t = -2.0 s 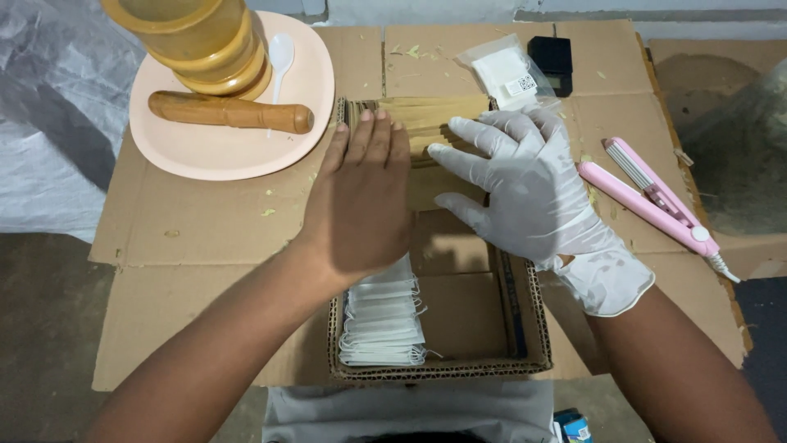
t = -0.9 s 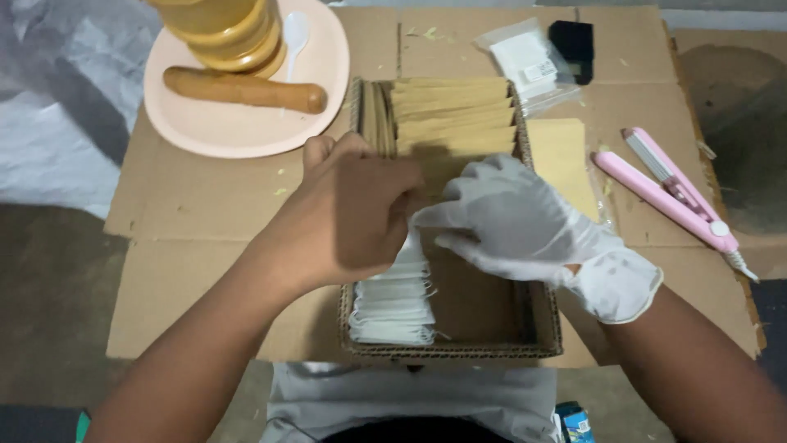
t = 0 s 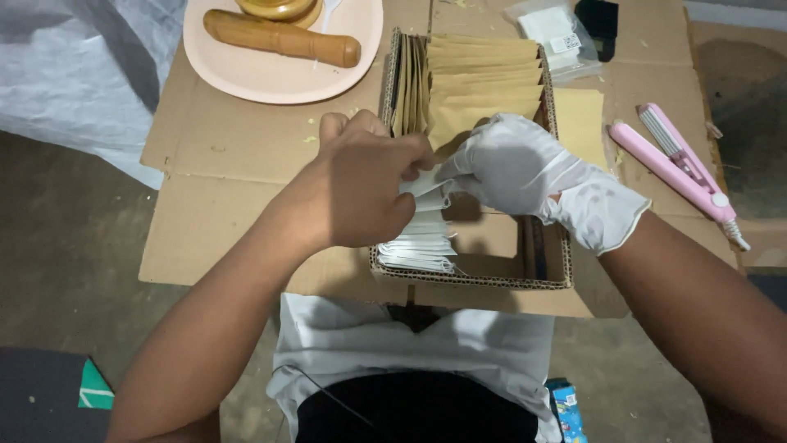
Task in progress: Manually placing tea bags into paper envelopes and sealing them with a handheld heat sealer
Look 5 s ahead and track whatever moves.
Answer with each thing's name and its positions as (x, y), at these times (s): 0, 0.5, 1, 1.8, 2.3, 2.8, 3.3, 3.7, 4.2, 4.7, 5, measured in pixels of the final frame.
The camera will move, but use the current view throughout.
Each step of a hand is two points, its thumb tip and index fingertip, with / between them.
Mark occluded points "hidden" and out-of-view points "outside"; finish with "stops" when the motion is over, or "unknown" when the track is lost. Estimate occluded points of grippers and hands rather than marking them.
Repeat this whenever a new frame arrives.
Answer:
white tea bag: (424, 188) (431, 177) (452, 158) (482, 132) (490, 124) hidden hidden hidden hidden hidden (495, 121)
pink handheld heat sealer: (674, 165) (674, 165) (674, 165) (674, 165) (674, 165) (674, 165) (674, 165) (684, 153) (710, 144) (636, 91) (548, 68)
left hand: (395, 194)/(426, 171) (408, 191)/(423, 184) (422, 158)/(443, 141) (428, 115)/(456, 102) (441, 121)/(463, 106) (526, 126)/(534, 115) (639, 127)/(655, 129) (628, 160)/(659, 137) (660, 131)/(700, 104) (567, 130)/(602, 44) (451, 132)/(453, 106)
right hand: (450, 184)/(436, 183) (457, 168)/(440, 163) (482, 164)/(457, 136) (503, 132)/(504, 121) (529, 117)/(535, 96) (553, 122)/(558, 104) (689, 153)/(703, 120) (648, 175)/(668, 135) (681, 160)/(711, 116) (607, 121)/(619, 47) (553, 93)/(546, 34)

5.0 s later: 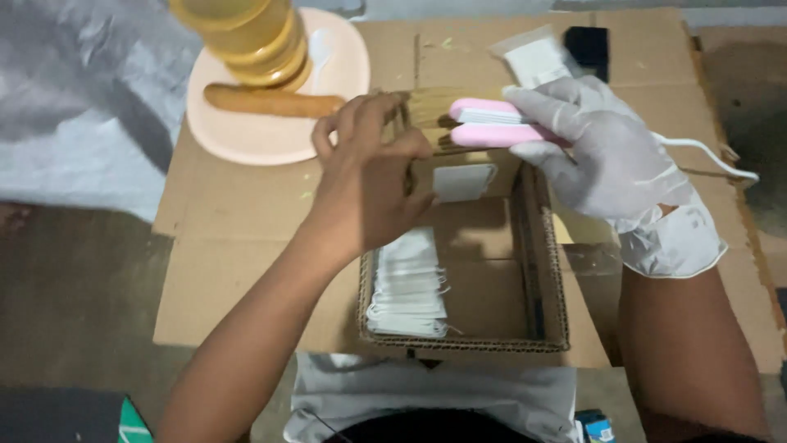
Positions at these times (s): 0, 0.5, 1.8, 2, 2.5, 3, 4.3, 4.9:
white tea bag: (462, 183) (462, 183) (465, 161) (457, 171) (455, 170) (457, 171) (460, 173) (458, 185)
pink handheld heat sealer: (516, 127) (511, 152) (512, 148) (501, 154) (498, 154) (498, 155) (500, 154) (504, 158)
left hand: (425, 194)/(424, 171) (430, 170)/(437, 169) (442, 166)/(440, 172) (433, 166)/(440, 175) (436, 167)/(423, 186) (435, 169)/(422, 187) (449, 166)/(446, 160) (451, 172)/(452, 148)
right hand: (524, 150)/(511, 94) (503, 169)/(501, 117) (501, 168)/(506, 119) (491, 175)/(491, 126) (489, 169)/(491, 126) (487, 168)/(489, 130) (470, 179)/(479, 114) (477, 171)/(491, 114)

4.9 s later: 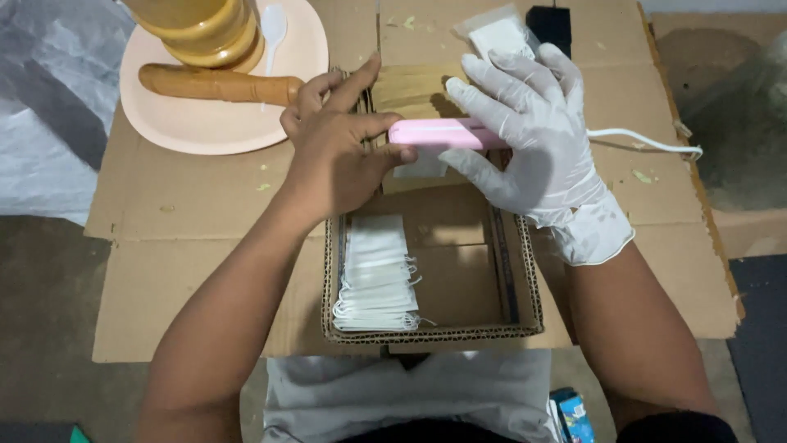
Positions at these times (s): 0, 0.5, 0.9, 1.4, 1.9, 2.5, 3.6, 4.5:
right hand: (442, 149)/(453, 86) (490, 122)/(498, 59) (460, 145)/(468, 68) (448, 149)/(460, 73) (459, 134)/(462, 72) (463, 130)/(462, 70) (462, 132)/(460, 71) (467, 134)/(463, 76)

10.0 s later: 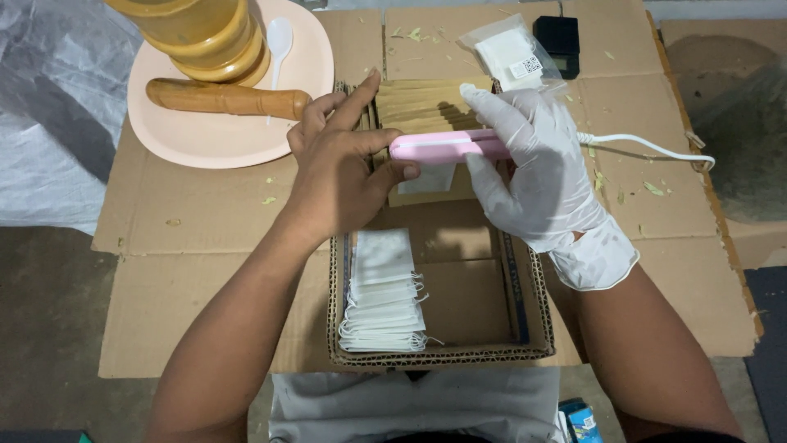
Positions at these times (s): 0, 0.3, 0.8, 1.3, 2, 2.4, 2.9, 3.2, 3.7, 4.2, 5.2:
white tea bag: (428, 178) (427, 178) (428, 179) (427, 179) (426, 179) (428, 179) (427, 179) (432, 195) stops
pink handheld heat sealer: (472, 146) (472, 146) (472, 147) (472, 147) (471, 147) (472, 147) (471, 147) (471, 143) (473, 141) (502, 117) (598, 136)
left hand: (419, 167)/(416, 148) (419, 168)/(418, 147) (418, 169)/(416, 148) (417, 168)/(418, 149) (418, 167)/(417, 147) (417, 165)/(418, 147) (416, 166)/(417, 145) (422, 178)/(414, 123) (428, 181)/(406, 99) (415, 160)/(399, 85) (522, 161)/(545, 47)
right hand: (476, 152)/(470, 92) (478, 153)/(469, 94) (474, 153)/(470, 93) (470, 152)/(472, 89) (474, 155)/(469, 93) (470, 154)/(471, 91) (458, 163)/(461, 117) (457, 162)/(459, 116) (461, 162)/(474, 109) (490, 150)/(506, 82) (572, 179)/(587, 108)

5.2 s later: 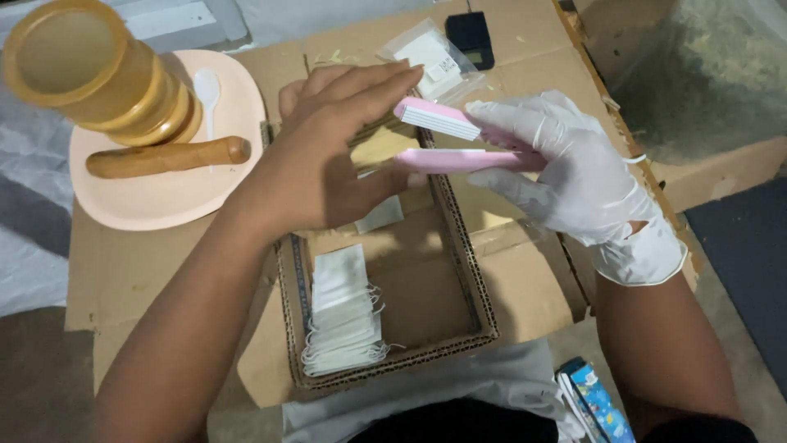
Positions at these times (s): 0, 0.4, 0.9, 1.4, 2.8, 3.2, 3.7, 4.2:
white tea bag: (379, 212) (379, 212) (379, 212) (379, 212) (377, 198) (382, 196) (391, 196) (392, 223)
pink handheld heat sealer: (482, 141) (535, 124) (583, 135) (584, 139) (595, 154) stops
left hand: (423, 176)/(420, 70) (489, 133)/(503, 65) (534, 110)/(562, 96) (539, 124)/(561, 110) (349, 215)/(344, 186) (352, 216)/(349, 196) (382, 202)/(379, 189) (476, 175)/(445, 165)
right hand: (482, 177)/(476, 113) (535, 148)/(540, 94) (567, 151)/(597, 103) (567, 141)/(593, 109) (393, 188)/(369, 162) (391, 193)/(368, 162) (415, 173)/(407, 145) (481, 170)/(492, 127)

